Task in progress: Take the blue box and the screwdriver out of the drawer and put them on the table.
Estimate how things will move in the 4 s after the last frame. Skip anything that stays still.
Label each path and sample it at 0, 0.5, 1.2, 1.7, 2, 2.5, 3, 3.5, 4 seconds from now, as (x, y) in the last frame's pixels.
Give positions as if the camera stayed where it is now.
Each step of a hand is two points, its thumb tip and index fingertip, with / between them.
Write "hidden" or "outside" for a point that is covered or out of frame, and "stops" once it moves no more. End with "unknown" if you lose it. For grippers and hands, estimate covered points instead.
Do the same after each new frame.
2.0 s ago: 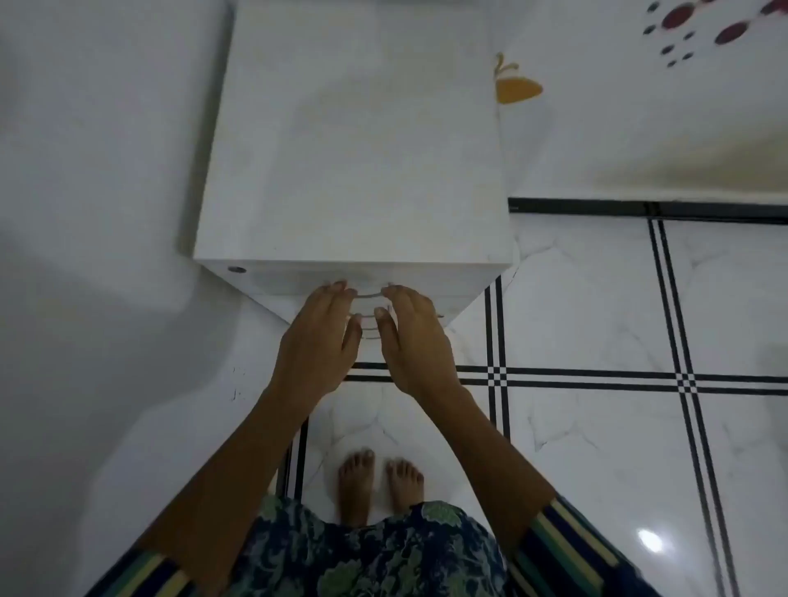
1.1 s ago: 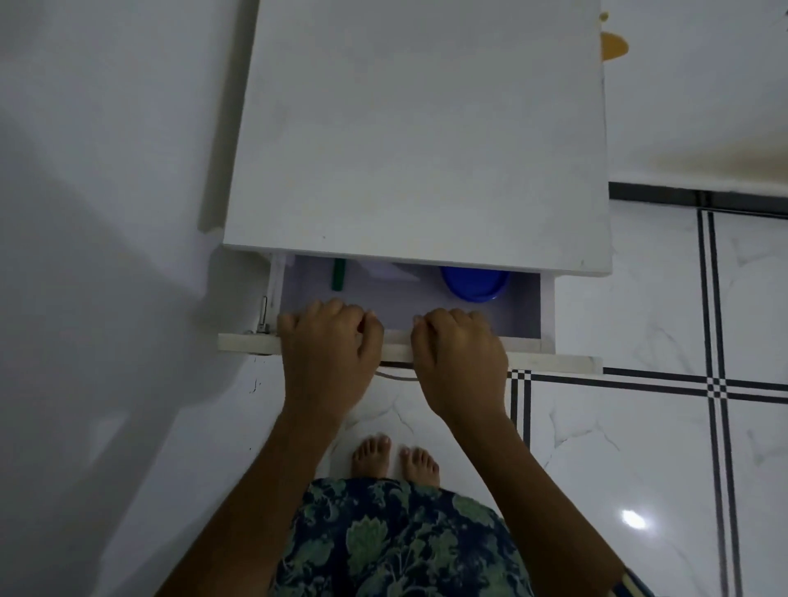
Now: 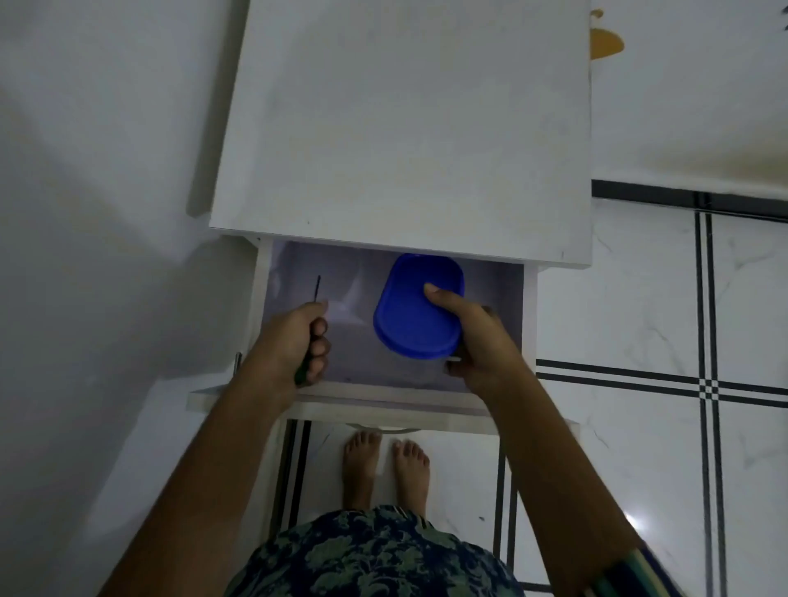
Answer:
white cabinet drawer: (382, 345) (354, 329) (391, 257) hidden hidden hidden hidden hidden hidden
plastic box with blue lid: (419, 305) (424, 328) (462, 277) (542, 316) hidden hidden hidden outside outside
green-handled screwdriver: (311, 332) (263, 385) (356, 307) (390, 282) outside hidden hidden outside outside
left hand: (325, 305)/(320, 331) (281, 367)/(287, 392) (331, 267)/(356, 268) (396, 273)/(421, 270) outside unknown
right hand: (424, 292)/(426, 307) (437, 310)/(428, 287) (483, 264)/(481, 233) (570, 296)/(568, 264) unknown

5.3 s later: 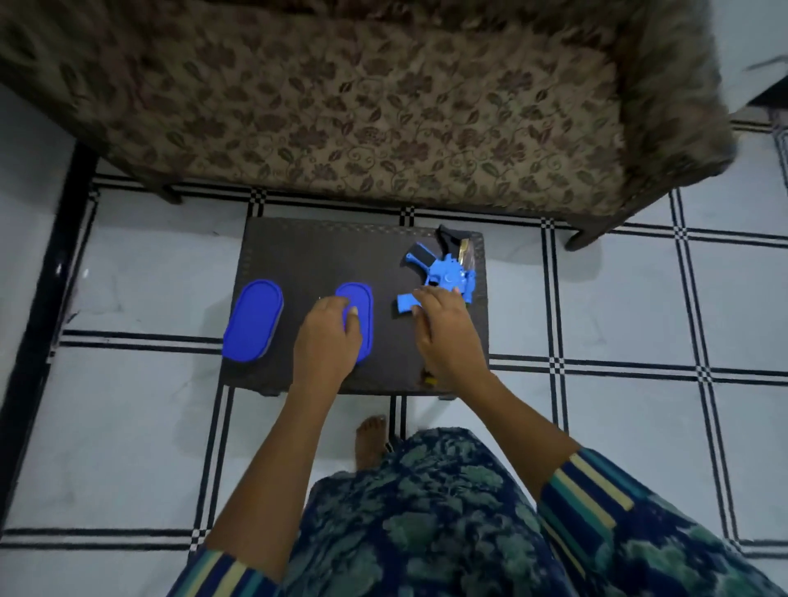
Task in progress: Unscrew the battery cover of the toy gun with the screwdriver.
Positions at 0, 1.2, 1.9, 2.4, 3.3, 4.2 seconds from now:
left hand: (351, 309)/(346, 306) (552, 135)/(532, 152) (518, 101)/(498, 126) (513, 212)/(494, 238) (367, 290)/(370, 294) (373, 317)/(369, 332)
right hand: (419, 311)/(418, 299) (614, 93)/(598, 111) (512, 37)/(479, 53) (488, 151)/(458, 175) (345, 271)/(342, 293) (357, 312)/(352, 328)

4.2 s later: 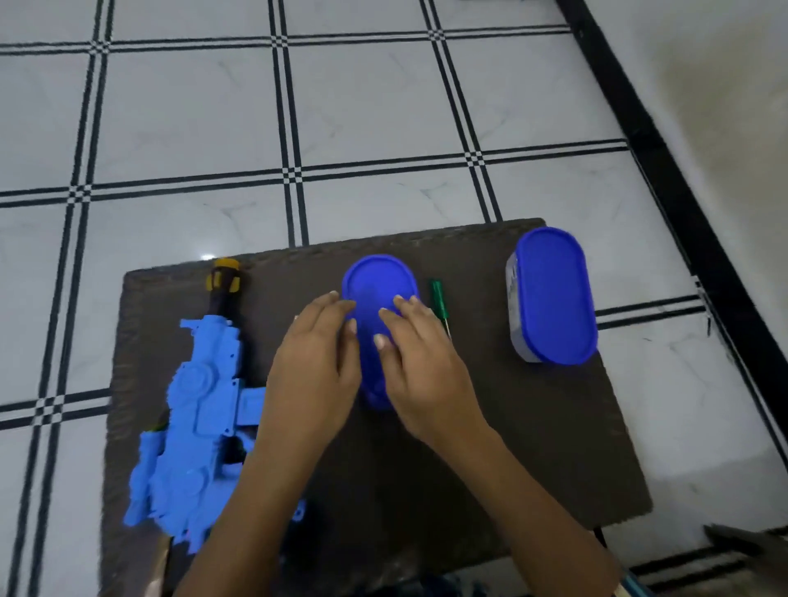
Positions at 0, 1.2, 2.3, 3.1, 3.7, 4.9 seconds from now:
green-handled screwdriver: (442, 310) (442, 310) (437, 371) (293, 464) (277, 475) (264, 541)
left hand: (350, 326)/(352, 307) (375, 441)/(376, 427) (329, 438)/(324, 421) (267, 503)/(263, 466) (270, 505)/(265, 465) (265, 501)/(257, 459)
right hand: (384, 335)/(386, 316) (448, 401)/(443, 381) (432, 383)/(446, 396) (282, 513)/(258, 492) (267, 536)/(239, 509) outside/(209, 575)

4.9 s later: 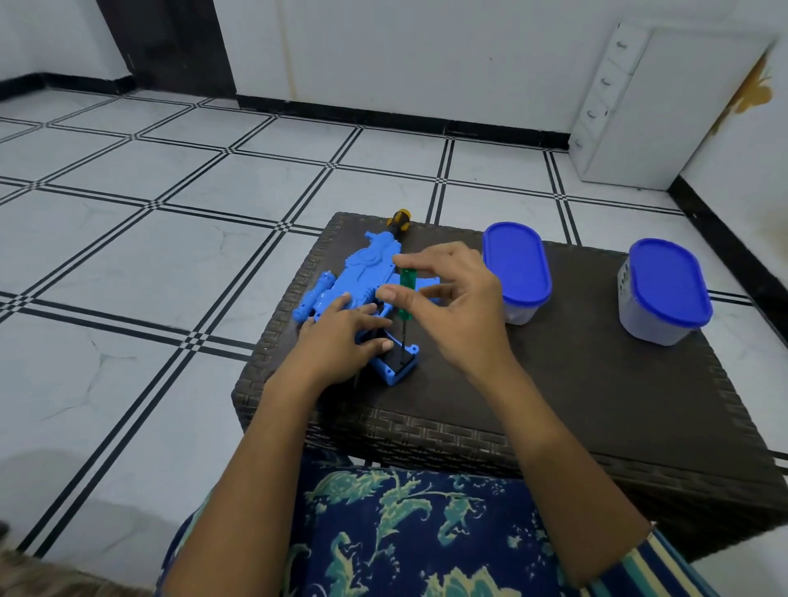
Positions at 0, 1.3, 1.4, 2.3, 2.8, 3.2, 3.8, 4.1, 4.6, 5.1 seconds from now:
right hand: (389, 282)/(396, 261) (394, 274)/(401, 258) (397, 274)/(404, 261) (404, 269)/(407, 250) (397, 279)/(406, 251) (391, 279)/(396, 253) (409, 271)/(408, 248) (409, 273)/(410, 257) (419, 271)/(409, 247) (428, 267)/(418, 244)

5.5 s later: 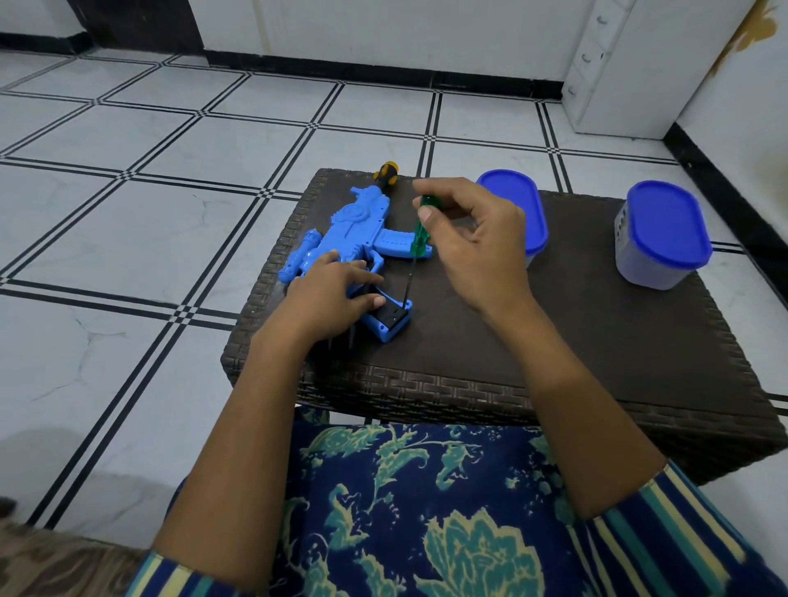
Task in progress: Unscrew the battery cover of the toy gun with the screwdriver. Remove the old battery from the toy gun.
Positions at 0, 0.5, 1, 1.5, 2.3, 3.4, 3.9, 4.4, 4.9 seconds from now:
green-handled screwdriver: (416, 254) (448, 265) (464, 288) (479, 309) stops
blue toy gun: (347, 238) (348, 240) (347, 243) (347, 246) (385, 231) (416, 229) (413, 243) (405, 250) (405, 250)
left hand: (381, 296)/(383, 273) (381, 311)/(380, 276) (378, 335)/(364, 258) (373, 334)/(377, 274) (342, 299)/(345, 255) (358, 277)/(371, 258) (353, 288)/(360, 275) (350, 300)/(351, 289) (363, 302)/(371, 294)
right hand: (428, 205)/(418, 183) (438, 262)/(436, 246) (429, 284)/(435, 271) (406, 263)/(402, 224) (434, 216)/(429, 200) (444, 186)/(472, 124) (419, 235)/(442, 189) (410, 286)/(414, 226) (412, 286)/(406, 225)

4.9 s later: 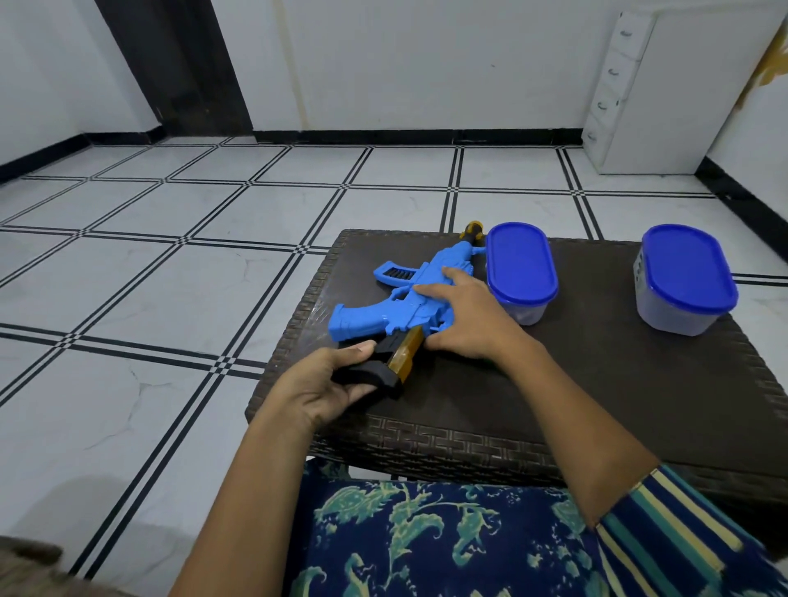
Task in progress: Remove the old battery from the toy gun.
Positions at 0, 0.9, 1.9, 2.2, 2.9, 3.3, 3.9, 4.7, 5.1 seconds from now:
blue toy gun: (414, 305) (418, 287) (411, 281) (400, 277) (399, 243) (378, 235) (371, 263) (368, 283) (374, 279)
left hand: (375, 356)/(382, 348) (323, 317)/(326, 263) (309, 334)/(331, 282) (359, 333)/(349, 278) (358, 281)/(348, 277) (312, 264)/(320, 264) (340, 301)/(331, 311) (341, 332)/(304, 349) (331, 332)/(320, 319)
right hand: (424, 338)/(417, 280) (430, 312)/(423, 268) (429, 297)/(424, 259) (421, 291)/(416, 257) (402, 272)/(431, 199) (366, 335)/(386, 263) (371, 335)/(389, 295) (364, 344)/(384, 319) (350, 340)/(353, 340)

